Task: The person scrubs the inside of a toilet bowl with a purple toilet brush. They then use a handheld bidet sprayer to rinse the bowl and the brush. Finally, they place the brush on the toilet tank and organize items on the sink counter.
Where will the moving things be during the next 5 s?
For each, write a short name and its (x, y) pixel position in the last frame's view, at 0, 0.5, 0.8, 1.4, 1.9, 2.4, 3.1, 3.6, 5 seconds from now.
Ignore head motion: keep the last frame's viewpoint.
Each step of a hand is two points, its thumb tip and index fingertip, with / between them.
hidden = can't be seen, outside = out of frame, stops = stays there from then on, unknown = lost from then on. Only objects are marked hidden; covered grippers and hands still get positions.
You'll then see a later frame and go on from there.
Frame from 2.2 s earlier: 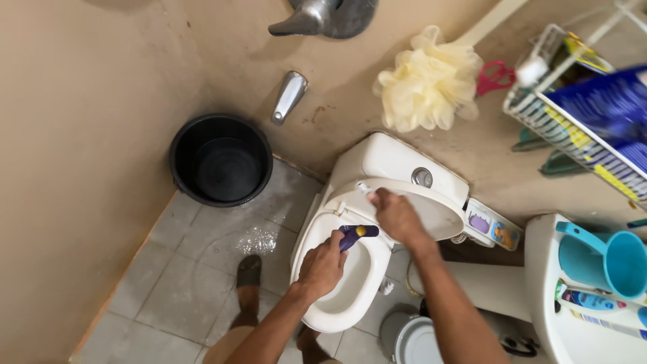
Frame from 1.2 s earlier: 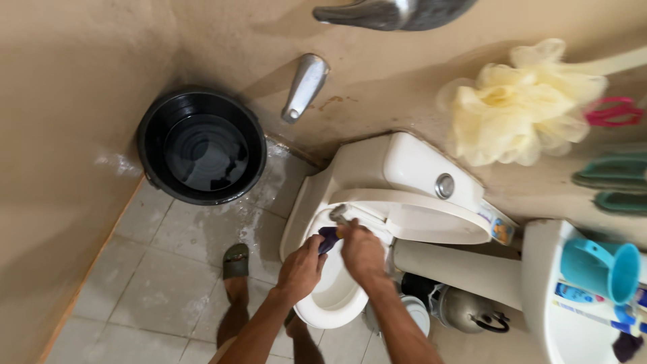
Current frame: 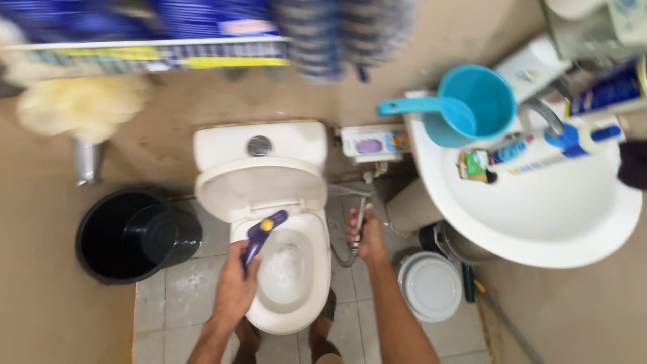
purple toilet brush: (257, 239) (273, 254) (240, 274) (216, 296) (203, 326) (206, 323) (196, 340) (206, 345) (244, 340)
metal bidet sprayer: (361, 214) (324, 239) (283, 233) (245, 266) (260, 275) (292, 272) (300, 296) (288, 320) (327, 291)
left hand: (259, 256)/(249, 245) (273, 271)/(263, 263) (243, 290)/(234, 281) (217, 316)/(209, 305) (204, 344)/(197, 333) (208, 341)/(200, 330) (197, 357)/(191, 347) outside/(202, 356) (247, 358)/(239, 348)
right hand: (371, 205)/(354, 214) (330, 248)/(328, 243) (294, 242)/(292, 228) (255, 272)/(256, 260) (269, 284)/(270, 277) (293, 280)/(297, 276) (301, 305)/(304, 299) (290, 332)/(289, 324) (328, 299)/(331, 294)

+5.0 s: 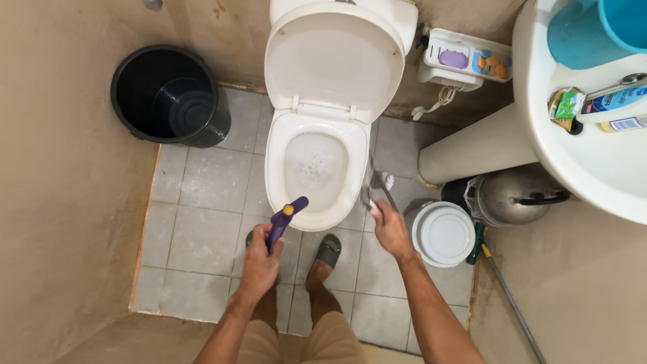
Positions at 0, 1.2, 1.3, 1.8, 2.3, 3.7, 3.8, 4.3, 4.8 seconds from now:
purple toilet brush: (280, 221) (292, 199) (297, 194) (313, 165) (314, 159) (297, 206) (298, 205) (299, 209) (305, 199)
metal bidet sprayer: (371, 201) (352, 206) (359, 208) (333, 209) (340, 193) (319, 209) (321, 210) (321, 216) (324, 205)
left hand: (281, 238)/(273, 227) (288, 214)/(288, 212) (291, 208)/(298, 209) (322, 172)/(322, 176) (321, 162)/(323, 176) (321, 221)/(317, 217) (322, 223)/(319, 218) (322, 226)/(318, 221) (334, 216)/(327, 209)
right hand: (372, 209)/(374, 205) (348, 216)/(353, 213) (354, 218)/(357, 220) (337, 216)/(336, 228) (339, 204)/(336, 215) (316, 156)/(320, 165) (310, 163)/(311, 165) (317, 177)/(315, 175) (341, 191)/(333, 193)

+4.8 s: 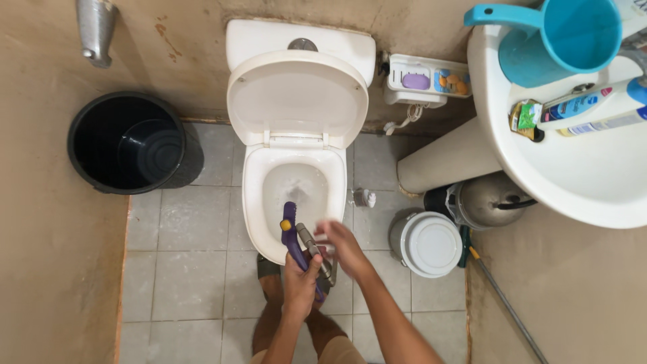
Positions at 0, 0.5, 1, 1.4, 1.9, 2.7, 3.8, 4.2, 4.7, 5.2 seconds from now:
purple toilet brush: (290, 240) (335, 238) (266, 232) (289, 212) (290, 214) (214, 227) (266, 231) (281, 218) (289, 225) (281, 232)
metal bidet sprayer: (309, 244) (359, 247) (422, 152) (428, 41) (407, 53) (397, 57) stops
white toilet lid: (297, 100) (297, 100) (297, 100) (297, 100) (297, 100) (282, 165) (286, 206) stops
left hand: (321, 254)/(314, 246) (358, 256)/(347, 248) (292, 249)/(281, 245) (304, 235)/(293, 241) (308, 236)/(302, 243) (244, 245)/(238, 253) (277, 251)/(276, 255) (300, 243)/(299, 240) (294, 242)/(290, 241) (285, 249)/(274, 243)
right hand: (325, 226)/(318, 227) (352, 255)/(361, 249) (406, 158)/(412, 158) (413, 50)/(415, 56) (395, 67)/(403, 67) (321, 190)/(318, 171) (289, 271)/(286, 262) (295, 266)/(289, 252) (319, 288)/(324, 270) (331, 280)/(332, 265)

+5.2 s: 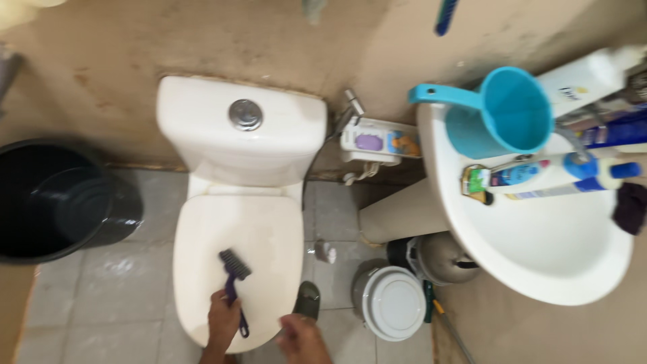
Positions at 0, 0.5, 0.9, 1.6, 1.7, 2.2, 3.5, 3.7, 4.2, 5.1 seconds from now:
purple toilet brush: (231, 280) (231, 265) (230, 274) stops
white bottle with light blue cap: (538, 171) (538, 171) (538, 171) (538, 171) (538, 171) (542, 193) (454, 204) (289, 154) (197, 38) (212, 44)
cream lotion bottle with dark blue cap: (571, 185) (571, 185) (571, 185) (571, 185) (575, 191) (600, 206) (598, 193) (399, 134) (287, 44) (284, 70)
left hand: (237, 299)/(224, 292) (250, 279)/(246, 268) (419, 276)/(431, 248) (570, 236)/(571, 217) (571, 232)/(572, 214) (546, 219)/(538, 182) (512, 231)/(477, 168) (332, 173)/(295, 124) (206, 55)/outside (232, 71)/(186, 8)
right hand: (281, 339)/(283, 321) (270, 316)/(270, 297) (420, 298)/(445, 275) (549, 197)/(600, 180) (548, 198)/(592, 175) (565, 209)/(599, 197) (569, 220)/outside (392, 154)/(437, 102) (271, 51)/(305, 2) (286, 141)/(318, 108)

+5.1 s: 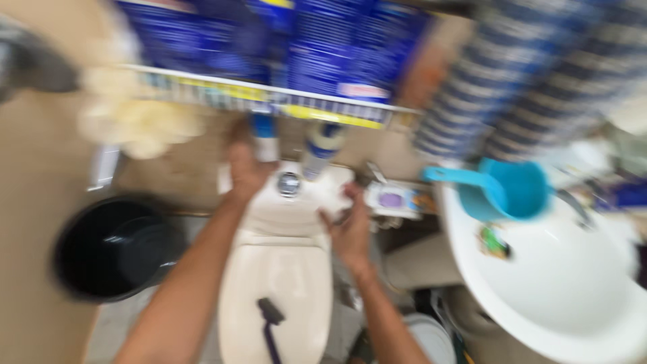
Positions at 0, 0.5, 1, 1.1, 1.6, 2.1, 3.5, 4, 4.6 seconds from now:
white bottle with light blue cap: (265, 136) (269, 157) stops
green sachet: (493, 241) (493, 241) (466, 243) (474, 245) (466, 242) (464, 244) (256, 216) (251, 161) (259, 161)
left hand: (280, 158)/(252, 120) (375, 241)/(376, 234) (489, 274)/(485, 259) (480, 266)/(474, 250) (460, 254)/(457, 237) (458, 253)/(451, 238) (253, 217)/(250, 213) (245, 161)/(240, 151) (251, 161)/(244, 156)
right hand: (321, 211)/(345, 186) (501, 267)/(502, 266) (464, 250)/(478, 242) (463, 251)/(476, 241) (467, 251)/(474, 245) (465, 251)/(473, 242) (288, 250)/(297, 227) (315, 301)/(322, 290) (318, 312)/(324, 301)

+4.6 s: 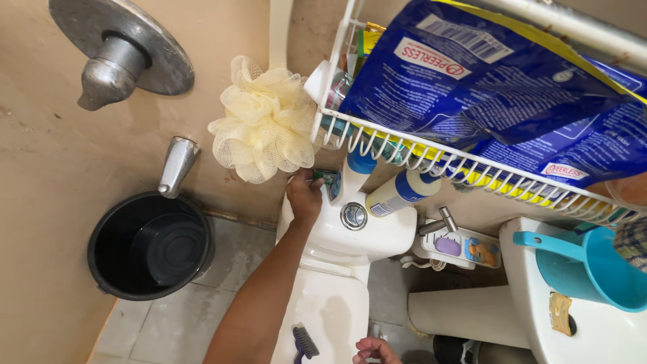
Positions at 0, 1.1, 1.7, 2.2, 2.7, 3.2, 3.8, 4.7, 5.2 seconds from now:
gold sachet: (560, 312) (560, 312) (550, 333) outside outside (606, 359) (581, 356) (586, 351) outside
small silver foil wrapper: hidden hidden (531, 308) (531, 310) (533, 311) (530, 318) (532, 319) (527, 322) hidden
left hand: (320, 180)/(314, 173) (472, 312)/(470, 303) (565, 358)/(564, 349) (529, 319)/(533, 300) (539, 328)/(534, 300) (528, 326)/(531, 303) (529, 327)/(534, 307) (526, 334)/(534, 311) outside/(619, 363)
right hand: (356, 353)/(362, 341) (547, 332)/(555, 331) (533, 324)/(541, 321) outside outside (575, 351)/(585, 354) (549, 337)/(554, 337) (570, 344)/(568, 340) outside

